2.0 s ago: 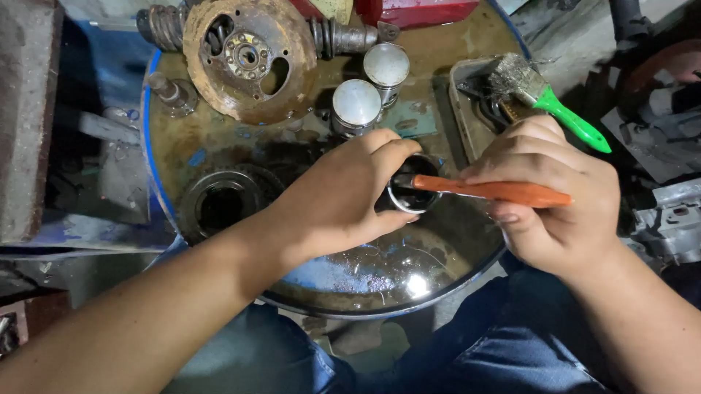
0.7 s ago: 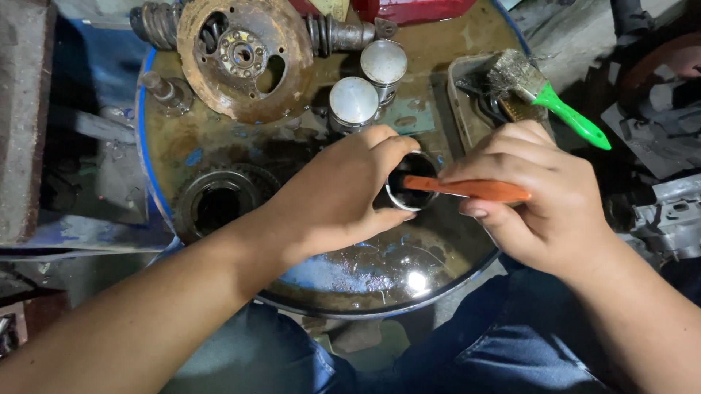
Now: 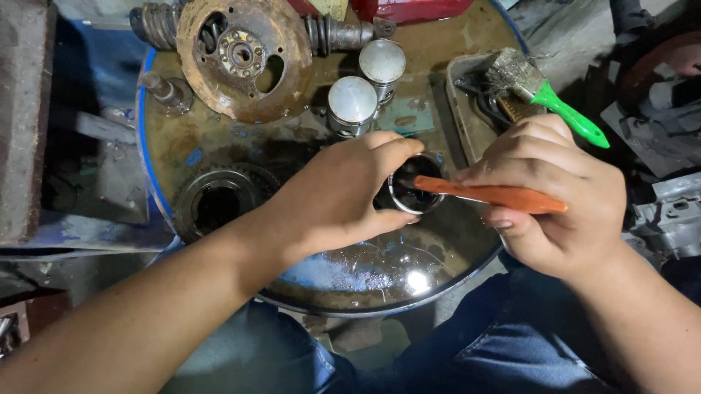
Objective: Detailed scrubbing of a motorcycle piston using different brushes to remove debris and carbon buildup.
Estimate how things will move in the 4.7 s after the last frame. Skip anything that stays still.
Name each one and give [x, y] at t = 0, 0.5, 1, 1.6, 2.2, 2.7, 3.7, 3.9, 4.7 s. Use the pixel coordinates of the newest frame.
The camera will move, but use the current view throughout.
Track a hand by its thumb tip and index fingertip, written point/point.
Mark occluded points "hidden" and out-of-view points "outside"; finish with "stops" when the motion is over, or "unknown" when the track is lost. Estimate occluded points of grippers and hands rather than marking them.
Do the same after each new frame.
orange-handled paintbrush: [466, 192] [465, 192] [453, 193] [466, 197] [454, 193] [448, 196] [467, 195] [450, 190] [454, 192]
left hand: [413, 224]/[416, 144] [419, 228]/[422, 148] [417, 230]/[418, 157] [418, 229]/[419, 155] [416, 232]/[414, 166] [414, 231]/[415, 160] [417, 229]/[419, 153] [414, 232]/[399, 188] [416, 231]/[409, 172]
right hand: [494, 214]/[474, 189] [490, 217]/[467, 183] [470, 212]/[448, 188] [488, 223]/[472, 192] [475, 211]/[451, 188] [472, 215]/[448, 192] [496, 216]/[474, 187] [467, 204]/[450, 186] [470, 210]/[449, 185]

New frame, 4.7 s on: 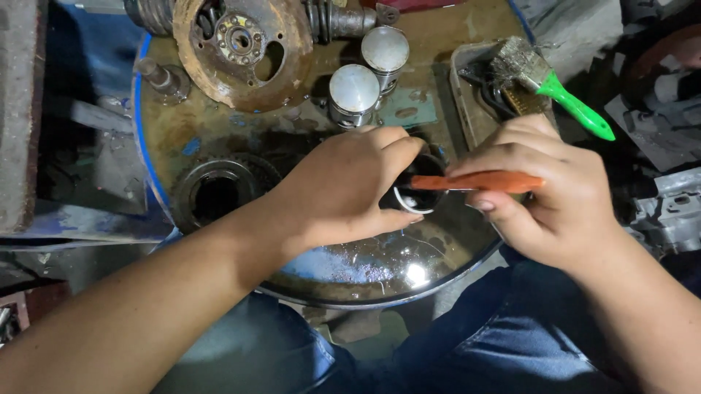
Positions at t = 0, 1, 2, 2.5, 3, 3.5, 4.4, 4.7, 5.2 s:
left hand: [416, 223]/[410, 163] [413, 224]/[417, 162] [418, 226]/[419, 160] [415, 225]/[418, 158] [417, 224]/[407, 177] [415, 225]/[421, 153] [417, 225]/[421, 148] [416, 225]/[421, 150] [416, 223]/[421, 144]
right hand: [473, 201]/[452, 176] [432, 210]/[427, 188] [441, 201]/[440, 179] [432, 214]/[428, 188] [445, 202]/[429, 185] [436, 203]/[432, 186] [446, 204]/[446, 177] stops

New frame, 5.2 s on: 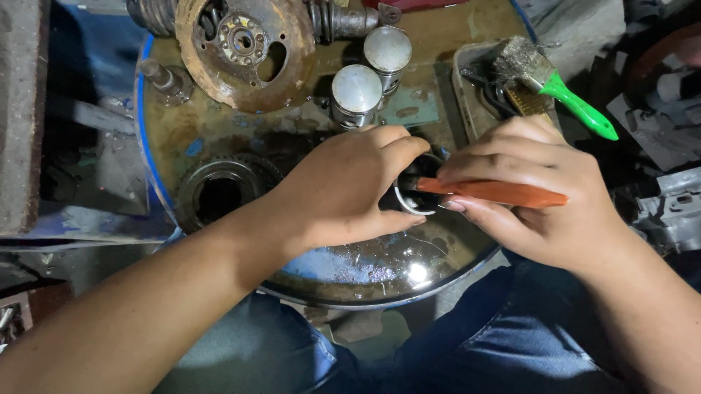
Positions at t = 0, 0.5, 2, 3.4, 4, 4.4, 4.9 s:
orange-handled paintbrush: [471, 189] [470, 187] [463, 187] [470, 206] [461, 199] [470, 179] [464, 202]
left hand: [418, 224]/[424, 144] [420, 223]/[424, 145] [415, 222]/[420, 151] [406, 214]/[424, 137] [411, 215]/[424, 141] [424, 233]/[402, 188] [425, 237]/[428, 156]
right hand: [447, 205]/[445, 178] [447, 203]/[446, 176] [444, 203]/[441, 176] [440, 204]/[447, 189] [440, 208]/[435, 185] [452, 191]/[449, 175] [446, 217]/[448, 191]

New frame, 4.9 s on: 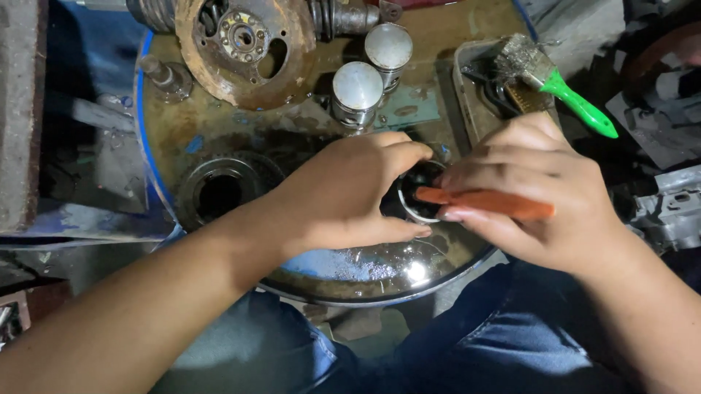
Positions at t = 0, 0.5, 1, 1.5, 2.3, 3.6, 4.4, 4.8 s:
metal motorcycle piston: [421, 192] [427, 208] [426, 201] [431, 212] [422, 202] [414, 182] [408, 158] [405, 158]
orange-handled paintbrush: [466, 199] [478, 173] [477, 213] [480, 178] [475, 183] [476, 199] [593, 72] [590, 75]
left hand: [426, 234]/[429, 154] [428, 247]/[402, 203] [428, 243]/[416, 206] [427, 250]/[416, 204] [421, 239]/[406, 192] [413, 218]/[422, 161] [396, 193]/[415, 121] [420, 197]/[413, 148]
right hand: [448, 215]/[449, 189] [462, 183]/[461, 179] [449, 229]/[457, 201] [458, 194]/[463, 173] [453, 202]/[450, 187] [458, 212]/[455, 182] [699, 74]/[680, 52] [700, 69]/[676, 51]

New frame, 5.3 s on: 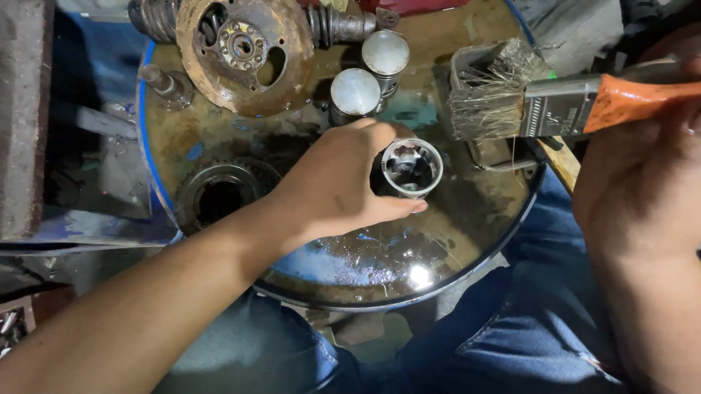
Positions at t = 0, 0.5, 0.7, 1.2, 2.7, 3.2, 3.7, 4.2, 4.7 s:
metal motorcycle piston: [410, 169] [412, 170] [413, 167] [403, 156] [409, 155] [411, 150] [426, 161] [426, 166] [421, 172]
orange-handled paintbrush: [586, 104] [530, 138] [550, 122] [541, 95] [495, 178] [588, 102] [599, 103] [594, 122] [581, 138]
left hand: [422, 212]/[404, 169] [429, 210]/[413, 132] [426, 207]/[411, 157] [419, 197]/[413, 146] [424, 196]/[418, 152] [426, 191]/[422, 136] [438, 202]/[420, 158] [437, 207]/[390, 177] [435, 209]/[422, 155]
right hand: outside/[678, 56] [569, 141]/[576, 112] [620, 118]/[616, 99] [526, 101]/[536, 96] [499, 183]/[496, 163] [630, 99]/[641, 86] outside/[694, 74] outside/[694, 96] [695, 143]/[678, 112]

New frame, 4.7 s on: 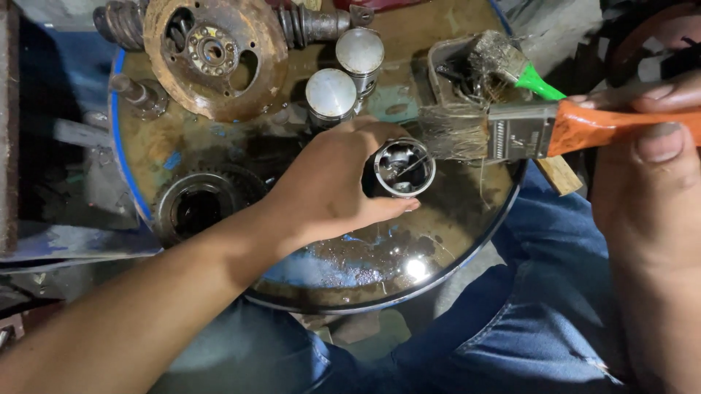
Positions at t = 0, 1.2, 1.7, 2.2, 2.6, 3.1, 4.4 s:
metal motorcycle piston: [402, 169] [394, 162] [400, 166] [392, 158] [388, 155] [391, 157] [403, 168]
orange-handled paintbrush: [556, 128] [531, 136] [539, 132] [556, 105] [512, 134] [490, 169] [570, 96]
left hand: [417, 205]/[403, 152] [414, 203]/[397, 129] [415, 208]/[394, 174] [410, 200]/[407, 139] stops
right hand: [665, 130]/[649, 99] [608, 137]/[613, 113] [619, 117]/[620, 100] [615, 104]/[614, 78] [507, 155]/[497, 131] [487, 183]/[470, 162] [629, 80]/[609, 73]

